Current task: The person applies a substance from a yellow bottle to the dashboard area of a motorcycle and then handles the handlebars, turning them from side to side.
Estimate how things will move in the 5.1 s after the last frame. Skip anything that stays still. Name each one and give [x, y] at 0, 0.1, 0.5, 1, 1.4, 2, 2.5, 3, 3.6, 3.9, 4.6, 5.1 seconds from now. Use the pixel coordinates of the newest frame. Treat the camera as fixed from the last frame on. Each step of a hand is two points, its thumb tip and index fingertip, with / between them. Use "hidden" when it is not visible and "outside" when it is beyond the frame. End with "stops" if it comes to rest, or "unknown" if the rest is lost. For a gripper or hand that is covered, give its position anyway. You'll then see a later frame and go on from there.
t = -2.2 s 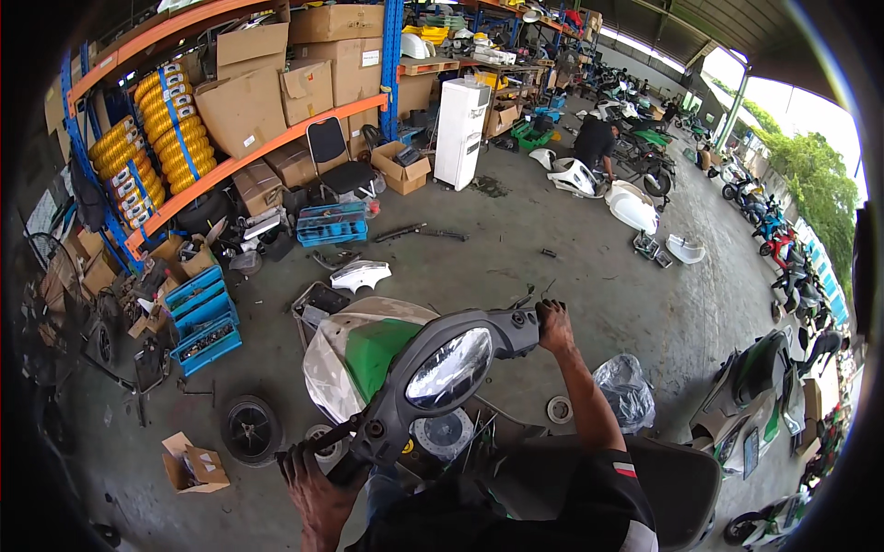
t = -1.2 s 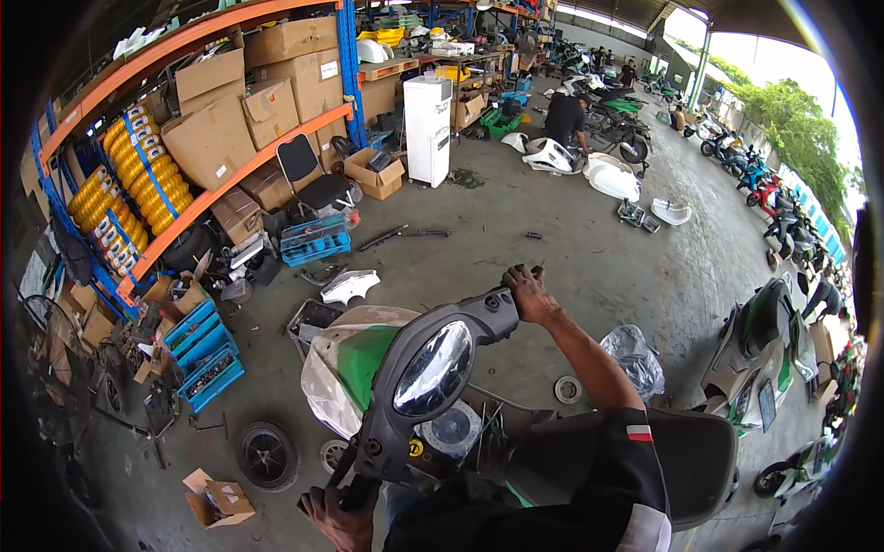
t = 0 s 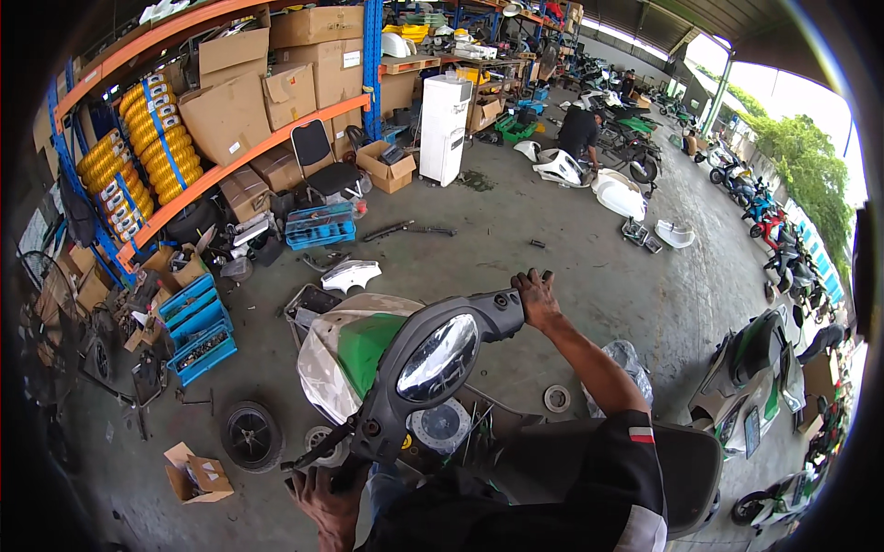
grey scooter handlebar with dashboard: [423, 367] [421, 366] [425, 365] [421, 366] [428, 372] [414, 376] [431, 383] [402, 390] [397, 395] [375, 399] [386, 395] [383, 397]
left hand: [365, 476]/[332, 471] [359, 465]/[321, 461] [353, 465]/[330, 470] [310, 462]/[299, 458] [270, 444]/[271, 446] [286, 497]/[284, 492] [290, 477]/[292, 478] [286, 501]/[284, 499] stops
right hand: [522, 301]/[516, 283] [521, 300]/[517, 282] [529, 307]/[537, 278] [371, 492]/[359, 474] [370, 487]/[348, 465] [365, 456]/[347, 456] [380, 458]/[378, 453] [375, 450]/[359, 446] [373, 454]/[361, 447] [362, 444]/[348, 435] stops

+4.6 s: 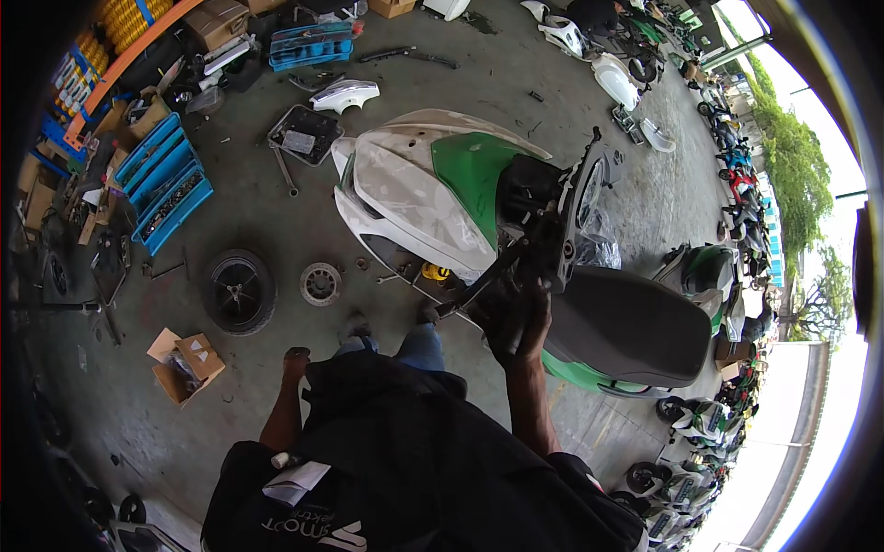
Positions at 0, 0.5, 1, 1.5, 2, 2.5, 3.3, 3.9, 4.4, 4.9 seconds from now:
grey scooter handlebar with dashboard: [570, 224] [570, 225] [571, 224] [574, 224] [570, 224] [558, 233] [544, 237] [552, 234] [565, 230] [579, 215]
left hand: [308, 359]/[308, 352] [309, 358]/[308, 351] [306, 358]/[306, 353] [308, 358]/[307, 353] [313, 350]/[313, 351] [313, 347]/[312, 350] [320, 358]/[319, 359] [318, 357]/[316, 359] [317, 354]/[316, 354] [282, 327]/[281, 330]
right hand: [550, 278]/[511, 271] [547, 277]/[511, 273] [550, 284]/[517, 274] [546, 285]/[513, 276] [547, 280]/[513, 267] [521, 308]/[534, 267] [511, 314]/[542, 272] [505, 314]/[550, 288] [556, 284]/[532, 276] [532, 276]/[514, 266]

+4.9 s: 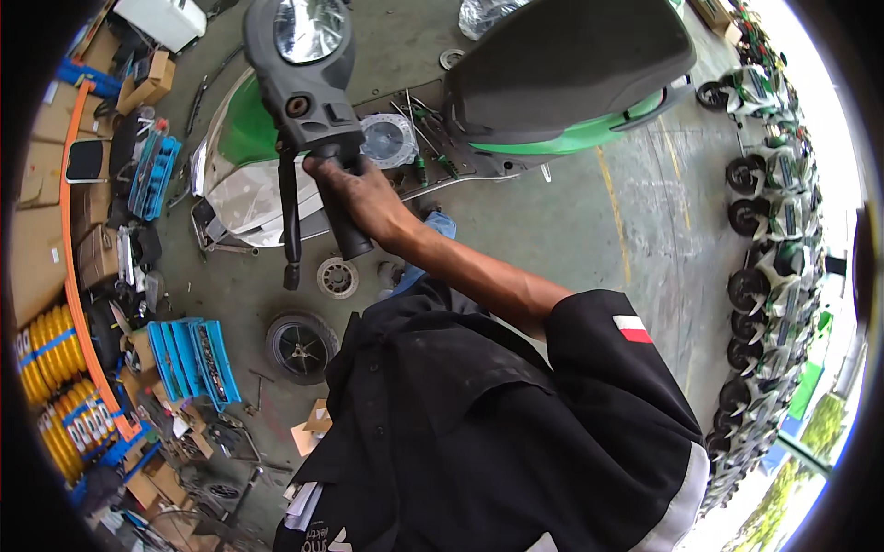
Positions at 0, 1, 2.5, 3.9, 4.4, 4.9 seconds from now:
grey scooter handlebar with dashboard: [304, 58] [308, 51] [260, 279] [254, 179] [277, 97] [308, 53]
left hand: [323, 353]/[327, 354] [356, 355]/[355, 353] [428, 418]/[434, 412] [376, 437]/[379, 434] [353, 383]/[354, 379] [343, 333]/[350, 331]
right hand: [327, 157]/[326, 159] [338, 151]/[326, 183] [254, 313]/[236, 278] [293, 214]/[289, 199] [343, 172]/[311, 193] [351, 176]/[321, 206]

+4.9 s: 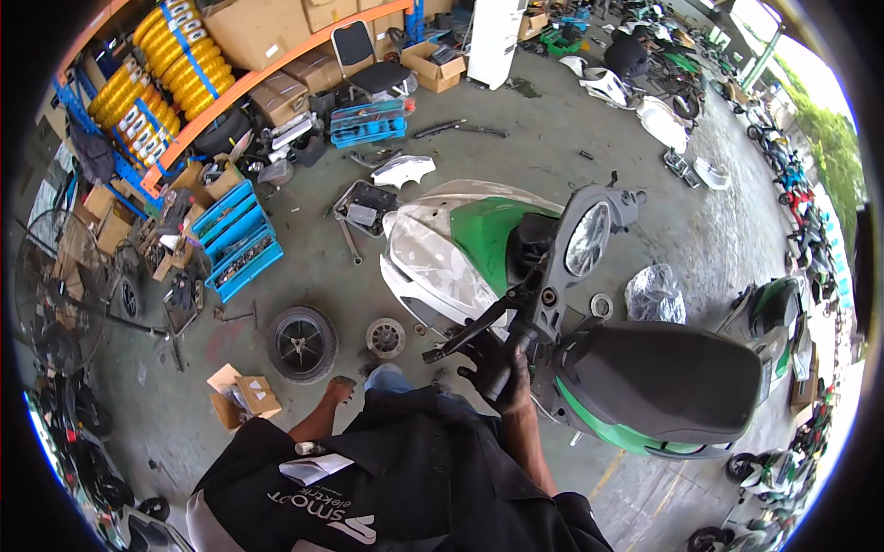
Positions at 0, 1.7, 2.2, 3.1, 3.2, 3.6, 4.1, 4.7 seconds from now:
left hand: [353, 385]/[357, 389] [368, 375]/[371, 380] [366, 373]/[365, 374] [366, 376]/[367, 376] [365, 377]/[367, 377] [365, 371]/[369, 374] [367, 378]/[369, 378] [369, 382]/[370, 382]
right hand: [518, 349]/[476, 335] [491, 353]/[482, 341] [491, 350]/[491, 340] [495, 346]/[482, 341] [490, 350]/[483, 345] stops

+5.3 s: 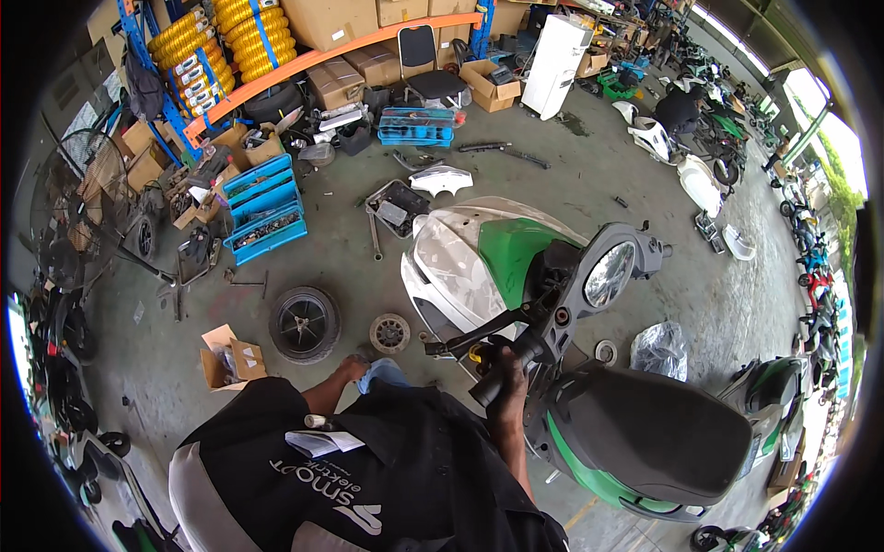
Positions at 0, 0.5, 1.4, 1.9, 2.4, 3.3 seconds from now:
right hand: [509, 353]/[493, 352] [512, 351]/[493, 347] [502, 351]/[487, 351] [502, 344]/[482, 341] [500, 340]/[482, 333] [502, 336]/[480, 331]

